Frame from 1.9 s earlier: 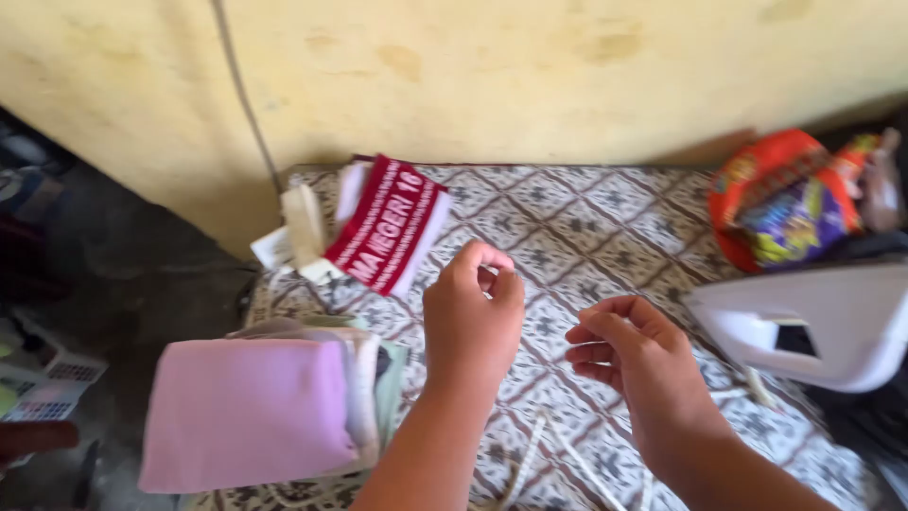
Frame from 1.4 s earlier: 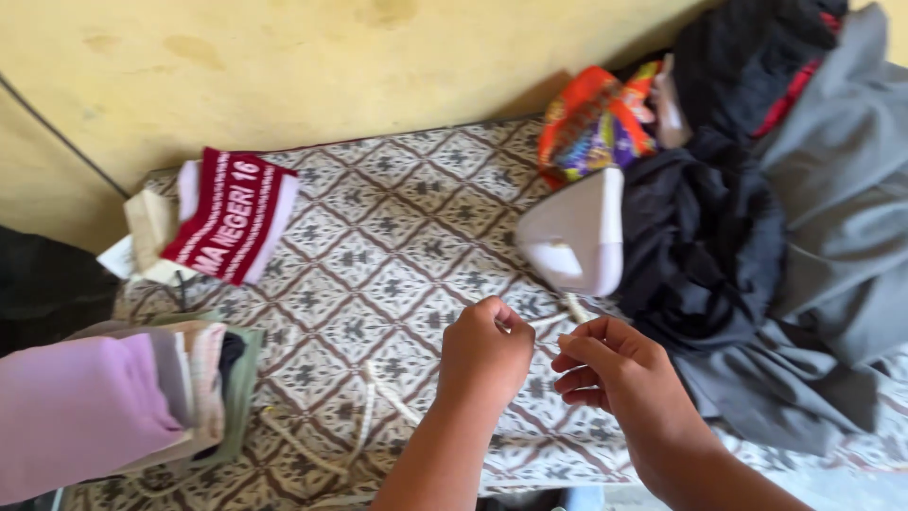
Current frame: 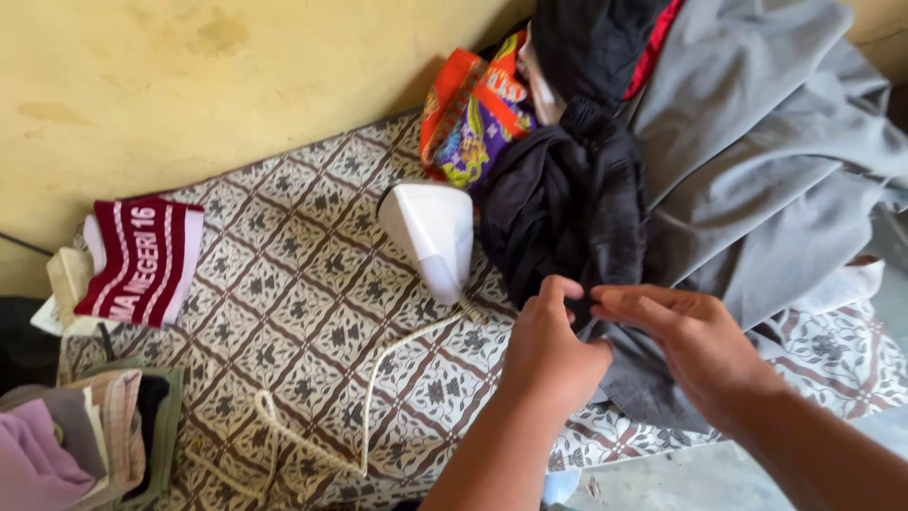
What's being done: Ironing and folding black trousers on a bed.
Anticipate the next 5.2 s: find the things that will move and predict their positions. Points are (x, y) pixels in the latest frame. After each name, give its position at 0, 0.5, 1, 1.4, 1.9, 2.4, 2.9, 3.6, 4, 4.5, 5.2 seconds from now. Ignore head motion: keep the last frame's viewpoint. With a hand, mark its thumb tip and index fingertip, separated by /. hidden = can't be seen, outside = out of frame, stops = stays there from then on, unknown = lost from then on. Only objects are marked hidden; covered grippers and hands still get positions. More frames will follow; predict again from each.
black trousers: (567, 213) (556, 265) (375, 432) (222, 405) (44, 345) outside (44, 314) (23, 332) outside (44, 343) (124, 328)
left hand: (602, 341)/(575, 294) (600, 289)/(578, 306) (253, 324)/(279, 335) outside/(25, 297) outside outside/(35, 173) (5, 219)/(56, 206) outside (45, 296)/(48, 198) outside outside
right hand: (624, 298)/(597, 300) (602, 277)/(576, 263) (422, 452)/(429, 441) (268, 508)/(268, 452) outside outside (60, 332)/(84, 293) (104, 370)/(159, 380) outside (8, 410)/(76, 402) (147, 274)/(173, 275)

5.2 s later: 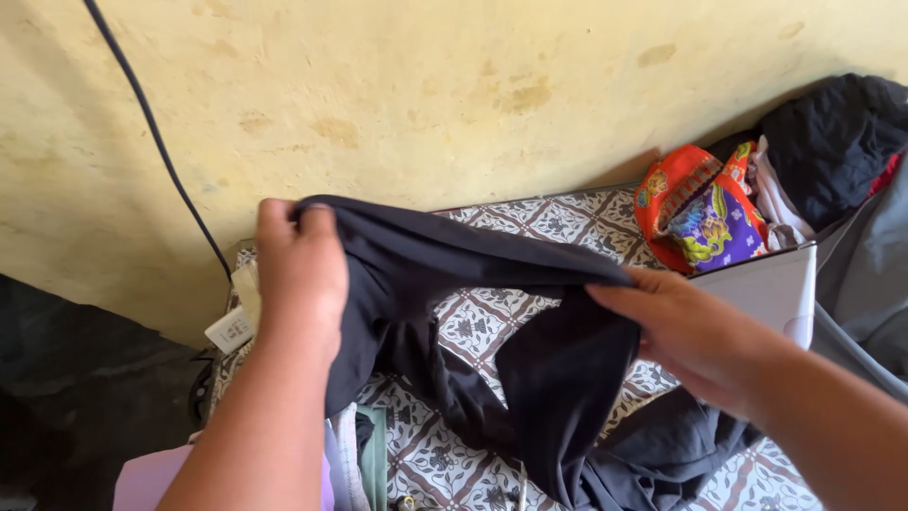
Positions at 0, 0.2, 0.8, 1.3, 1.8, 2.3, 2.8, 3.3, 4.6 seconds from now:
black trousers: (525, 341) (570, 368) (475, 311) (519, 293) (471, 301) (543, 397) (564, 403) (535, 408) (535, 408)
small brown and white sock: hidden hidden hidden hidden (658, 382) (658, 382) (658, 382) (649, 403) (638, 336)
left hand: (319, 209)/(317, 214) (538, 287)/(481, 204) (403, 225)/(390, 228) (350, 208)/(349, 209) (411, 223)/(403, 219) (506, 352)/(488, 322) (565, 380)/(555, 363) (632, 404)/(629, 379) (600, 329)/(589, 327)
right hand: (596, 290)/(571, 295) (600, 281)/(573, 284) (629, 339)/(630, 342) (670, 282)/(665, 306) (719, 215)/(694, 208) (637, 451)/(640, 449) (638, 437)/(636, 413) (628, 488)/(613, 449) (650, 338)/(641, 333)

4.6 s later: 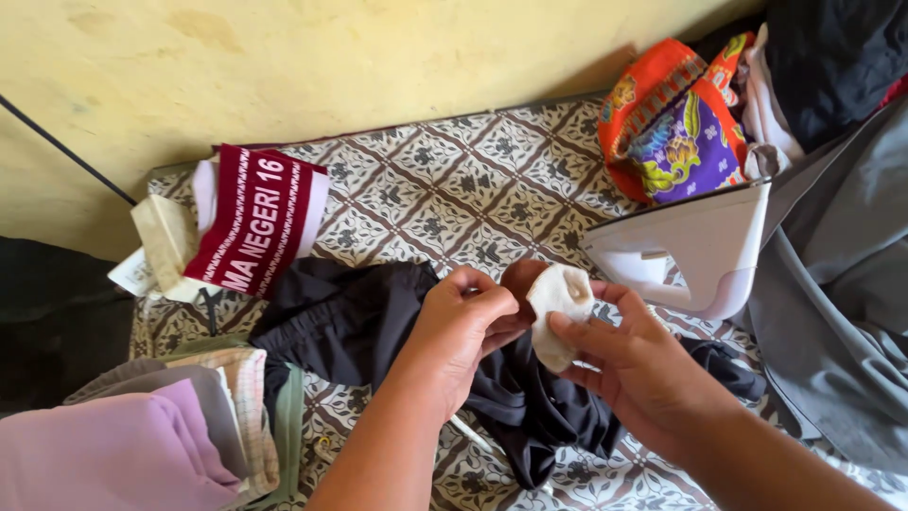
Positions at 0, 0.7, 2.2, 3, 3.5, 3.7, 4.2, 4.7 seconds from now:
small brown and white sock: (549, 305) (529, 313) (338, 357) (249, 344) (235, 313) (219, 289) (257, 300) (271, 299)
left hand: (511, 296)/(504, 291) (494, 277)/(489, 306) (310, 327)/(350, 326) (284, 326)/(325, 315) (270, 295)/(295, 292) (239, 277)/(246, 272) (260, 303)/(247, 302) (285, 305)/(286, 308)
right hand: (566, 307)/(570, 294) (552, 297)/(538, 319) (358, 378)/(373, 339) (276, 307)/(259, 322) (257, 307)/(286, 278) (275, 275)/(312, 260) (312, 288)/(328, 285) (363, 284)/(379, 286)

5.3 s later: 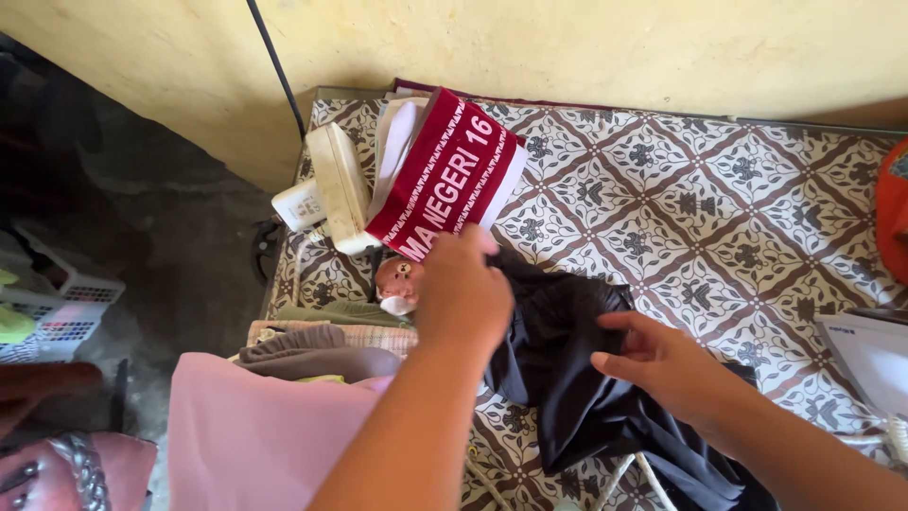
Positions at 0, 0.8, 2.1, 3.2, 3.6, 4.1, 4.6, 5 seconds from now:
black trousers: (567, 369) (579, 380) (651, 417) (682, 396) (652, 344) (653, 381) (658, 334) (637, 318)
left hand: (487, 271)/(483, 251) (621, 294)/(585, 288) (854, 444)/(720, 367) (764, 392)/(751, 201) (730, 283)/(702, 232) (852, 394)/(810, 173) (543, 98)/(451, 59) (371, 130)/(302, 89)
right hand: (592, 356)/(604, 314) (627, 357)/(590, 340) (759, 432)/(765, 309) (840, 413)/(811, 365) (896, 447)/(812, 357) outside/(827, 247) outside/(845, 382) outside/(877, 326)

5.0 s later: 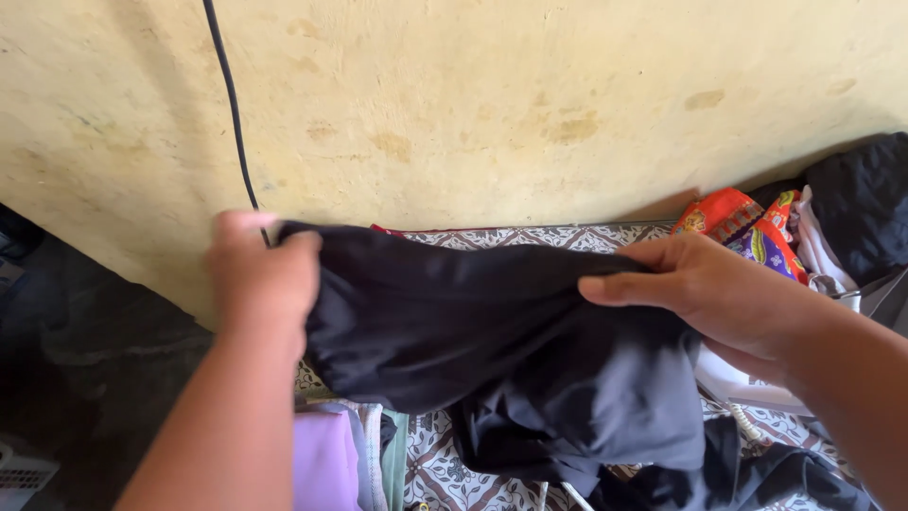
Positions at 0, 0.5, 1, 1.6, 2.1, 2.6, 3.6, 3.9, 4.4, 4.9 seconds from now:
black trousers: (518, 348) (533, 375) (500, 334) (545, 357) (537, 377) (580, 392) (648, 406) (658, 408) (645, 406) (616, 370)
white clothes iron: (759, 369) (759, 369) (759, 369) (759, 369) (759, 369) (759, 369) outside outside stops
left hand: (309, 237)/(271, 223) (539, 274)/(506, 267) (329, 225)/(310, 232) (507, 221)/(466, 222) (522, 236)/(524, 240) (607, 264)/(601, 270) (707, 285)/(705, 292) (736, 300)/(730, 317) (727, 323)/(717, 340) (597, 263)/(580, 272)
right hand: (595, 294)/(587, 297) (560, 306)/(559, 316) (613, 275)/(597, 278) (602, 309)/(595, 303) (684, 390)/(678, 390) (763, 377)/(806, 379) (880, 493)/(894, 494) (852, 480)/(870, 494) (708, 369)/(682, 344) (716, 348)/(709, 361)

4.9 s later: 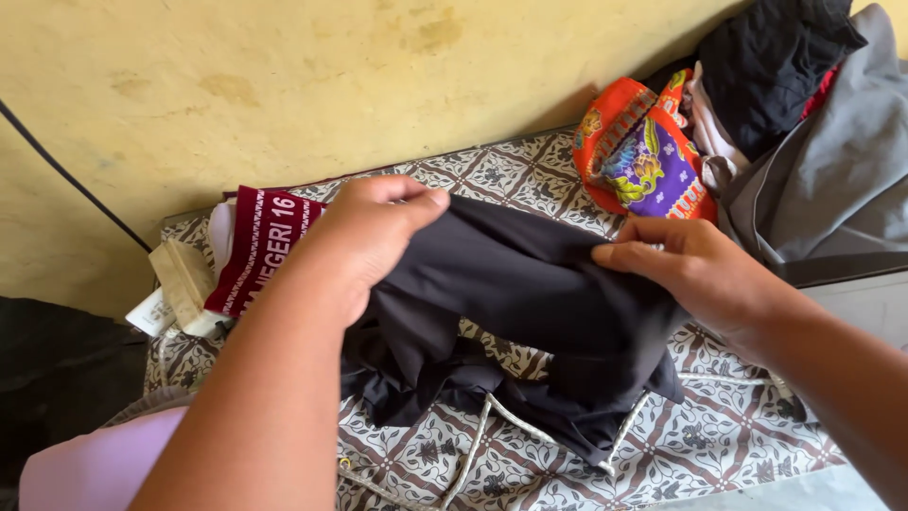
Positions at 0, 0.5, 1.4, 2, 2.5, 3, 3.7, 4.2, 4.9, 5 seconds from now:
black trousers: (504, 305) (460, 333) (480, 304) (461, 296) (447, 275) (468, 273) (456, 269) (455, 273) (448, 260) (452, 259)
left hand: (453, 194)/(447, 207) (460, 209)/(455, 226) (351, 189)/(344, 201) (299, 193)/(295, 209) (345, 202)/(335, 208) (381, 208)/(368, 205) (403, 271)/(411, 255) (399, 279)/(400, 257) (583, 266)/(604, 259) (593, 274)/(614, 268)
right hand: (608, 260)/(607, 274) (524, 292)/(524, 251) (588, 284)/(585, 271) (620, 265)/(625, 284) (626, 285)/(641, 287) (606, 255)/(623, 246) (586, 293)/(580, 278) (555, 318)/(567, 307) (615, 315)/(614, 307) (610, 315)/(609, 306)

